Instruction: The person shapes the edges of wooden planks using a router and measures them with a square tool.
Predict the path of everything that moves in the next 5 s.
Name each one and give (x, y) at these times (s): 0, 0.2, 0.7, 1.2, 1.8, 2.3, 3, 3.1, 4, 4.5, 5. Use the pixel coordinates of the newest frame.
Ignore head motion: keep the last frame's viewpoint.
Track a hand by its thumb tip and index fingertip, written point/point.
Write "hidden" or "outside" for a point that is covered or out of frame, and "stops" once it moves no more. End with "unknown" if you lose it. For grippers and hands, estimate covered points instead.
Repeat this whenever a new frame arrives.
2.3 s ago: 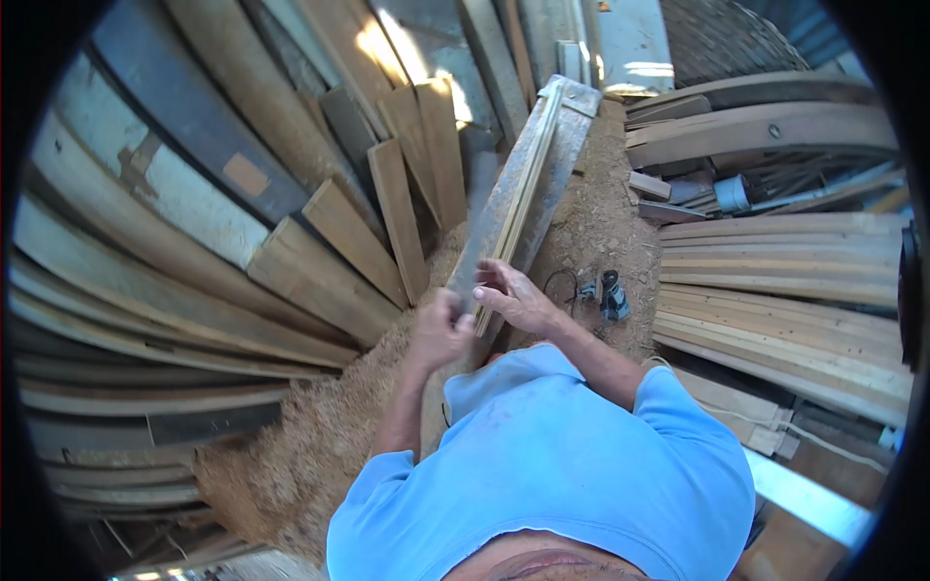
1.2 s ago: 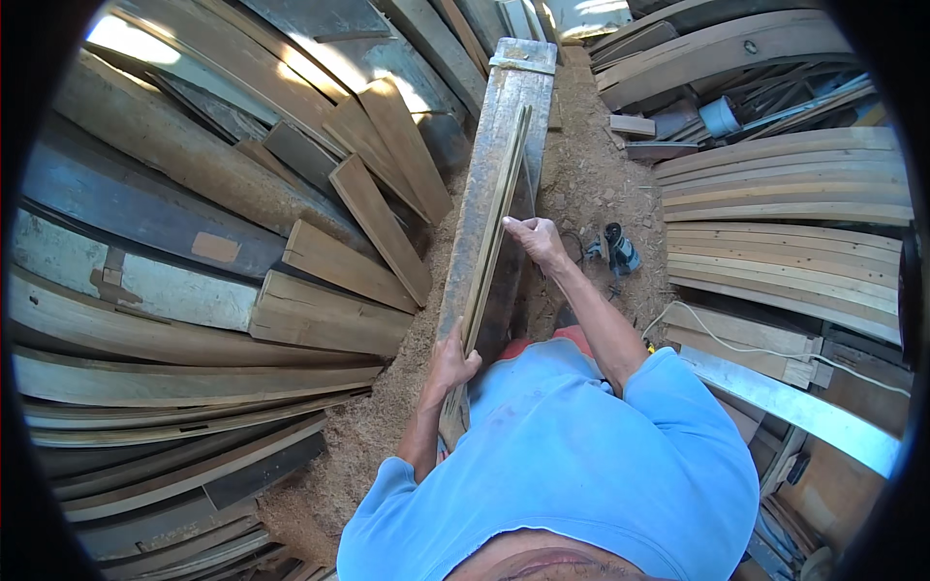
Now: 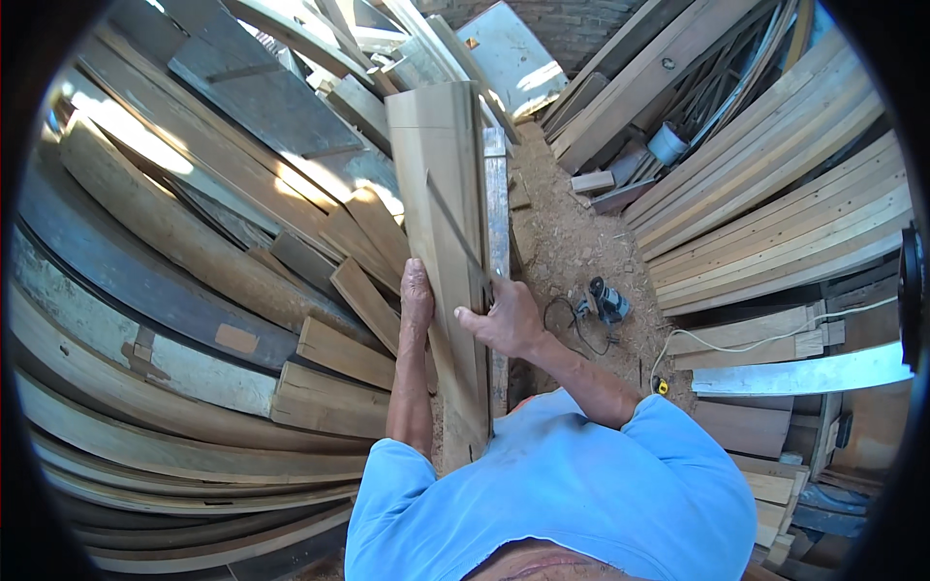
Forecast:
stack of light wooden planks: (448, 261) (405, 252) (369, 299) (375, 344) (452, 264) (484, 246) (495, 249) stops
metal try square: (465, 244) (431, 303) (406, 347) (509, 276) (600, 234) (632, 212) (645, 200) (646, 199) (645, 191) (650, 195) (652, 197)
left hand: (416, 263)/(434, 259) (390, 273)/(397, 265) (267, 276)/(259, 200) (274, 309)/(301, 222) (437, 94)/(453, 86) (504, 68)/(503, 79) (528, 65)/(526, 79) (528, 64)/(524, 79) (530, 64)/(524, 76) (538, 66)/(535, 78) (539, 67)/(536, 77)
right hand: (465, 310)/(473, 286) (451, 329)/(470, 307) (435, 358)/(443, 322) (560, 308)/(566, 305) (648, 255)/(673, 259) (663, 231)/(688, 242) (673, 217)/(696, 235) (673, 214)/(697, 232) (671, 203)/(697, 225) (678, 208)/(703, 229) (680, 210)/(706, 230)

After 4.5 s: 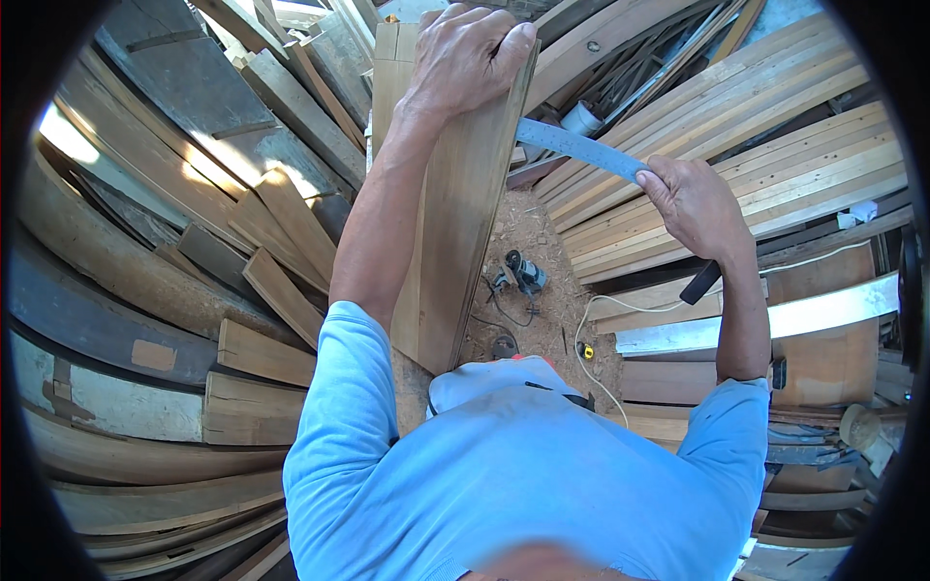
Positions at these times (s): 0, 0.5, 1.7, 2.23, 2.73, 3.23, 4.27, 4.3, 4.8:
stack of light wooden planks: (453, 211) (451, 213) (458, 212) (455, 213) (452, 215) (457, 214) (418, 213) (414, 213) (430, 247)
metal try square: (610, 160) (612, 161) (616, 165) (614, 165) (611, 163) (617, 166) (630, 221) (626, 219) (600, 216)
left hand: (526, 26)/(514, 37) (528, 27)/(515, 37) (541, 30)/(524, 43) (533, 28)/(521, 39) (530, 26)/(519, 39) (539, 29)/(521, 42) (443, 10)/(472, 25) (438, 9)/(471, 26) (430, 40)/(462, 51)
right hand: (641, 171)/(660, 192) (642, 174)/(663, 193) (644, 180)/(659, 199) (641, 176)/(660, 198) (642, 174)/(658, 194) (644, 181)/(659, 196) (634, 242)/(618, 240) (628, 245)/(612, 242) (610, 240)/(594, 223)

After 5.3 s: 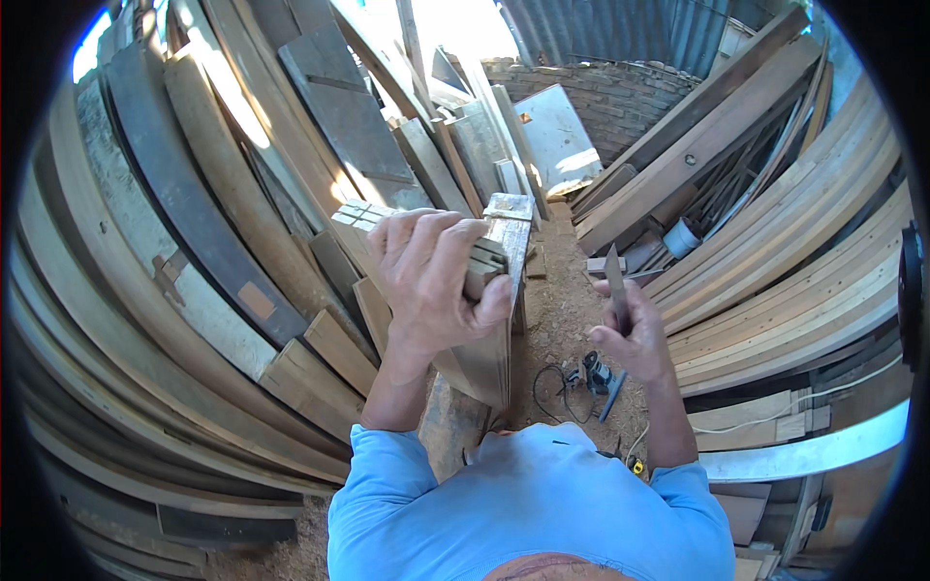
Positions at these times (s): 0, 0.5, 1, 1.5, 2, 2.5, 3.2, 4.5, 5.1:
stack of light wooden planks: (472, 327) (421, 329) (423, 264) (415, 277) (424, 290) (427, 290) (439, 280) (457, 256) (451, 301)
metal try square: (619, 298) (485, 361) (502, 290) (596, 257) (566, 289) (572, 295) (536, 284) (522, 270) (505, 376)
left hand: (516, 270)/(474, 225) (360, 303)/(296, 259) (365, 273)/(361, 237) (369, 296)/(376, 259) (383, 314)/(384, 277) (388, 314)/(388, 275) (401, 301)/(400, 264) (428, 299)/(428, 295) (428, 283)/(433, 282)
right hand: (589, 327)/(595, 297) (478, 374)/(485, 334) (509, 297)/(511, 269) (597, 283)/(604, 260) (583, 307)/(586, 275) (591, 309)/(593, 282) (520, 310)/(526, 264) (495, 259)/(503, 265) (476, 314)/(478, 304)

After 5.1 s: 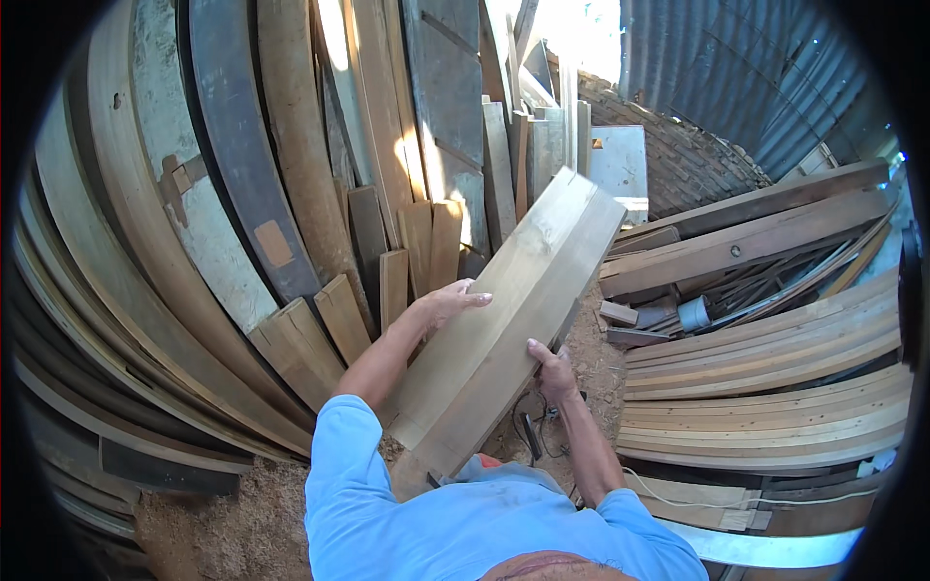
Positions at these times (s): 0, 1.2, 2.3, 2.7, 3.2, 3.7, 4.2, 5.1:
stack of light wooden planks: (501, 320) (499, 330) (533, 302) (537, 306) (538, 307) (527, 306) (521, 312) (488, 367)
metal try square: (535, 414) (581, 365) (602, 396) (598, 399) (598, 398) (633, 384) (692, 375) (523, 443)
left hand: (488, 294)/(482, 288) (494, 328)/(469, 280) (517, 313)/(487, 248) (518, 317)/(489, 251) (520, 316)/(491, 251) (509, 312)/(482, 248) (500, 319)/(479, 252) (446, 400)/(426, 344)
right hand: (527, 344)/(526, 330) (571, 346)/(564, 362) (607, 385)/(601, 391) (602, 391)/(596, 392) (599, 392)/(594, 392) (644, 386)/(631, 390) (709, 383)/(693, 370) (539, 346)/(522, 351)

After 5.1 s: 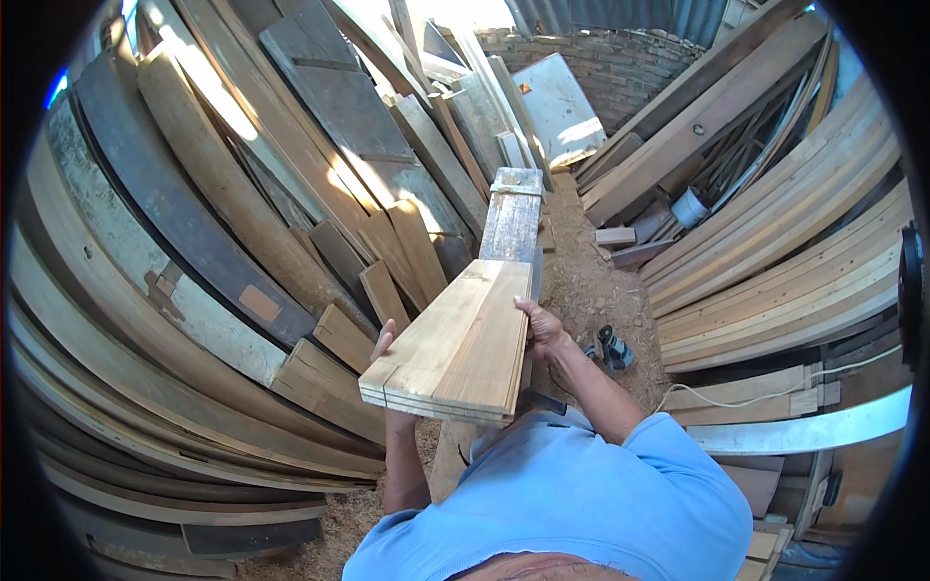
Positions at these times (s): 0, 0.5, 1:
stack of light wooden planks: (465, 334) (474, 348) (495, 348)
metal try square: (538, 395) (528, 376) (509, 349)
left hand: (416, 375)/(390, 332) (394, 409)/(420, 392) (467, 403)/(475, 401)
right hand: (517, 298)/(505, 309) (499, 331)/(498, 334) (488, 353)/(510, 350)

